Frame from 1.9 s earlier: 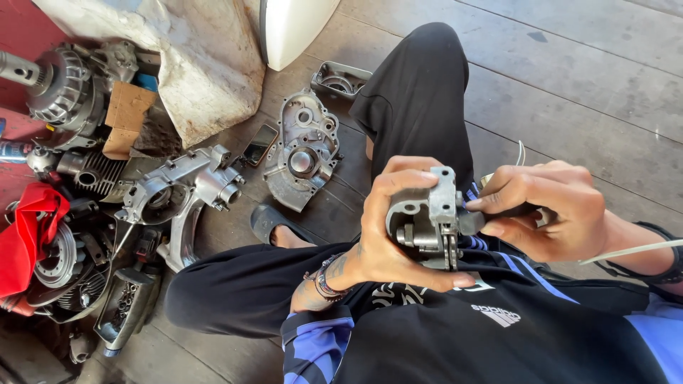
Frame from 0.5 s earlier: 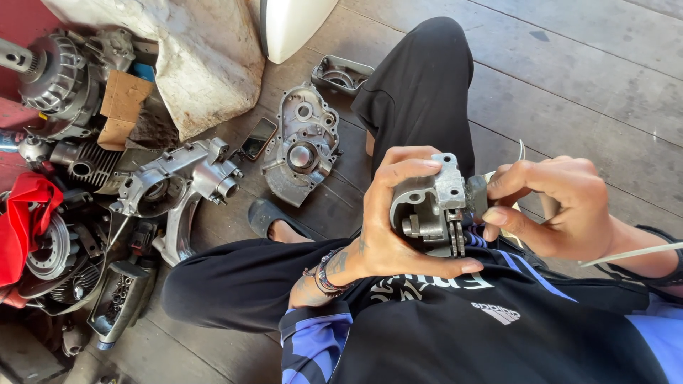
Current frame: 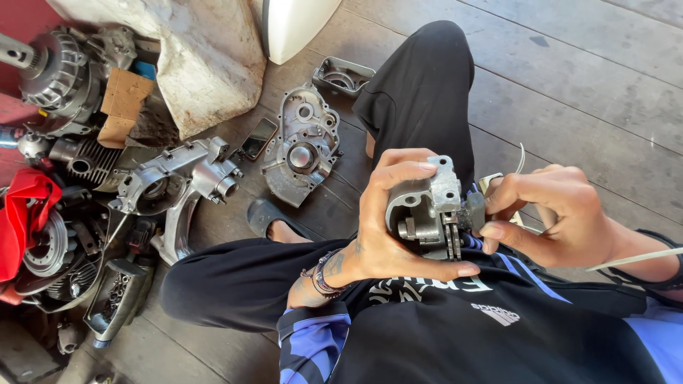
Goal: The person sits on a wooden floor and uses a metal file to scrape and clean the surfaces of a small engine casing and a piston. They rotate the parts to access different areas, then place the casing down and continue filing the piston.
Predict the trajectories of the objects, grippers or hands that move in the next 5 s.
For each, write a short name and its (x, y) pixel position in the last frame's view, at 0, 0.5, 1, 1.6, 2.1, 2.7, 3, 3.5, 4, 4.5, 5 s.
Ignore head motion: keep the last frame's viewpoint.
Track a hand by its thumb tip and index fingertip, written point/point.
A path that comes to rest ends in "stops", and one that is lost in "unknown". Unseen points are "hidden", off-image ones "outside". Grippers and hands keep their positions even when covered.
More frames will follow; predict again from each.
small metal engine casing: (429, 213) (436, 215) (427, 210) (429, 211) (434, 213) (428, 210) (429, 212) (420, 210) (435, 199) (448, 200) (439, 202)
dark-handled wire brush: (480, 211) (489, 201) (479, 207) (479, 208) (485, 200) (477, 209) (479, 207) (472, 231) (520, 201) (551, 192) (516, 219)
left hand: (475, 271)/(428, 170) (480, 275)/(439, 169) (471, 266)/(428, 163) (472, 266)/(431, 164) (474, 271)/(438, 168) (471, 261)/(428, 165) (472, 267)/(432, 167) (461, 274)/(419, 159) (465, 229)/(437, 158) (474, 229)/(453, 158) (469, 241)/(440, 158)
right hand: (485, 227)/(506, 224) (491, 218)/(507, 215) (482, 226)/(496, 221) (481, 227)/(502, 225) (488, 219)/(497, 216) (479, 226)/(496, 224) (481, 225)/(499, 224) (480, 242)/(494, 236) (480, 221)/(479, 204) (503, 211)/(502, 200) (489, 233)/(503, 218)

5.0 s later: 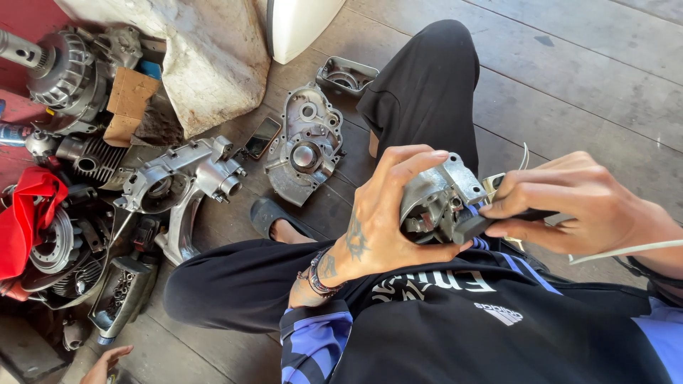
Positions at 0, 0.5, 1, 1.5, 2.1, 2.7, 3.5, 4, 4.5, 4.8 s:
small metal engine casing: (440, 201) (445, 204) (436, 197) (423, 191) (406, 177) (411, 181) (405, 172) (400, 153) (385, 127) (353, 121)
dark-handled wire brush: (518, 218) (531, 219) (520, 222) (507, 223) (485, 218) (490, 205) (486, 203) (488, 184) (677, 245) (446, 227)
left hand: (469, 240)/(441, 156) (479, 254)/(446, 160) (425, 259)/(428, 151) (401, 197)/(412, 147) (397, 200)/(381, 126) (392, 197)/(382, 119) (381, 179)/(380, 109) (367, 148)/(380, 102) (367, 154)/(356, 86) (334, 142)/(332, 83)
right hand: (490, 232)/(504, 217) (502, 236)/(504, 220) (487, 236)/(493, 218) (481, 235)/(493, 219) (473, 228)/(482, 216) (477, 218)/(494, 210) (471, 214)/(498, 211) (473, 195)/(487, 180) outside/(679, 203) (445, 215)/(425, 208)

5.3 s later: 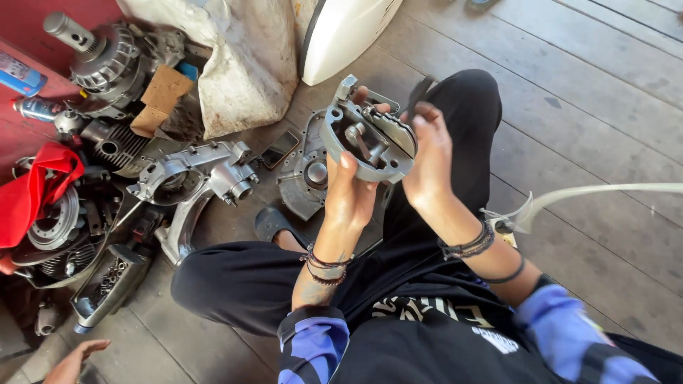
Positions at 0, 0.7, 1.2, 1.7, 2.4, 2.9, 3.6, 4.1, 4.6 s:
small metal engine casing: (368, 137) (367, 108) (326, 136) (369, 170) (355, 159) (360, 159) (367, 144) (364, 135) (350, 148)
dark-handled wire brush: (414, 109) (488, 158) (478, 190) (441, 221) (437, 210) (435, 218) (414, 203) (420, 190) (406, 207)
left hand: (338, 144)/(360, 103) (374, 135)/(388, 64) (318, 152)/(336, 105) (399, 217)/(368, 133) (328, 163)/(375, 116) (335, 161)/(389, 124) (336, 112)/(383, 99) (365, 131)/(375, 91) (379, 162)/(350, 99)
right hand: (417, 117)/(418, 110) (499, 162)/(495, 150) (505, 232)/(471, 184) (441, 226)/(445, 211) (453, 210)/(435, 209) (441, 219)/(429, 216) (422, 226)/(425, 200) (420, 205)/(420, 178) (409, 216)/(402, 194)

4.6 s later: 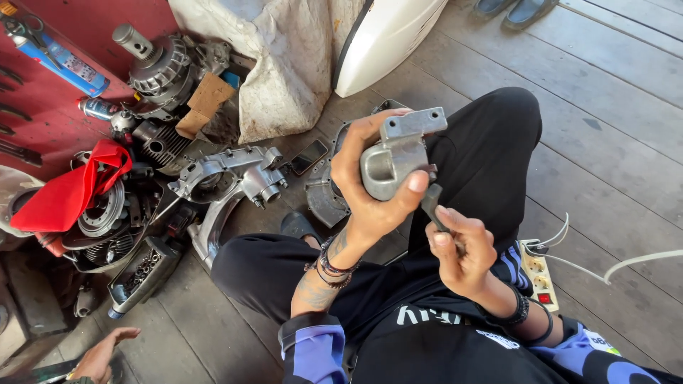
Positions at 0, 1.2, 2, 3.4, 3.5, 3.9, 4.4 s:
small metal engine casing: (397, 158) (453, 203) (478, 212) (548, 161) (548, 166) (513, 186) (467, 125)
dark-handled wire brush: (440, 220) (550, 191) (525, 212) (599, 194) (605, 193) (574, 195) (493, 128)
left hand: (426, 172)/(399, 112) (490, 218)/(474, 170) (495, 220)/(496, 187) (521, 180)/(512, 104) (518, 183)/(514, 118) (519, 224)/(516, 151) (404, 128)/(424, 94)
right hand: (442, 229)/(437, 207) (549, 202)/(560, 188) (522, 218)/(526, 212) (564, 184)/(556, 153) (574, 181)/(558, 146) (581, 207)/(524, 169) (470, 140)/(449, 127)

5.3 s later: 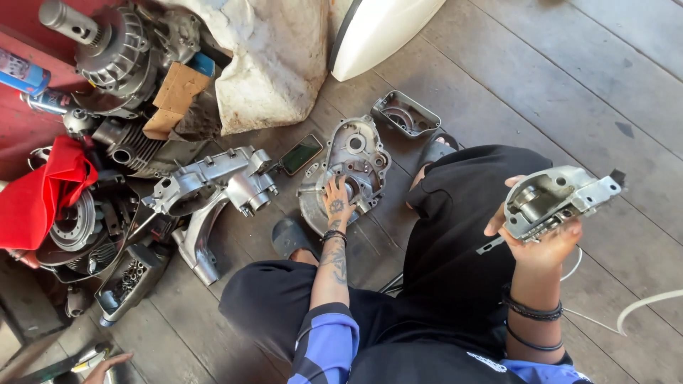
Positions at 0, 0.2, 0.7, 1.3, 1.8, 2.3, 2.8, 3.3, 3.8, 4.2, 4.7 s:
small metal engine casing: (550, 203) (526, 187) (395, 105) (366, 141) (363, 151) (366, 155) (365, 157) (371, 195) (393, 335) stops
dark-handled wire brush: (555, 217) (551, 208) (426, 106) (383, 105) (387, 136) (389, 141) (386, 143) (452, 132) (568, 379) outside outside
silver domed piston: (348, 190) (348, 191) (344, 188) (323, 190) (332, 197) (336, 198) (335, 184) (397, 182) outside outside outside
left hand: (356, 205)/(344, 177) (348, 205)/(344, 178) (347, 197)/(336, 180) (324, 181)/(323, 188) (328, 186)/(327, 193) (332, 188)/(329, 196) (334, 170)/(325, 175) (380, 168)/(400, 121) outside/(518, 298) outside/(517, 361) outside/(510, 382)
right hand: (580, 231)/(509, 183) (544, 217)/(509, 181) (394, 107)/(395, 118) (364, 156)/(384, 151) (359, 160)/(380, 154) (361, 165)/(382, 159) (361, 160)/(383, 156) (458, 133)/(433, 130) outside/(540, 343) outside/(511, 369) outside/(527, 377)

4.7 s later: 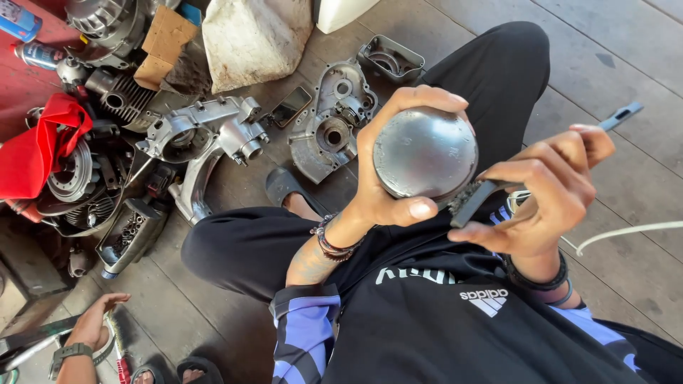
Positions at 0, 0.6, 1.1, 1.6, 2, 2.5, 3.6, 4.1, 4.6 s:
dark-handled wire brush: (528, 173) (529, 165) (527, 169) (512, 170) (531, 151) (511, 171) (505, 178) (525, 175) (536, 176)
silver domed piston: (425, 155) (426, 152) (437, 152) (418, 150) (419, 156) (428, 165) (441, 165) (446, 173) (455, 178)
left hand: (434, 204)/(455, 103) (434, 198)/(449, 102) (451, 197)/(457, 100) (436, 202)/(436, 103) (446, 208)/(440, 107) (462, 209)/(443, 115) (479, 202)/(458, 119) (484, 217)/(460, 121) (474, 228)/(469, 125)
right hand: (450, 241)/(491, 176) (445, 233)/(484, 170) (440, 248)/(478, 179) (436, 245)/(463, 187) (445, 222)/(480, 165) (446, 243)/(469, 180) (443, 241)/(467, 182) (469, 246)/(484, 175) (480, 251)/(497, 179)

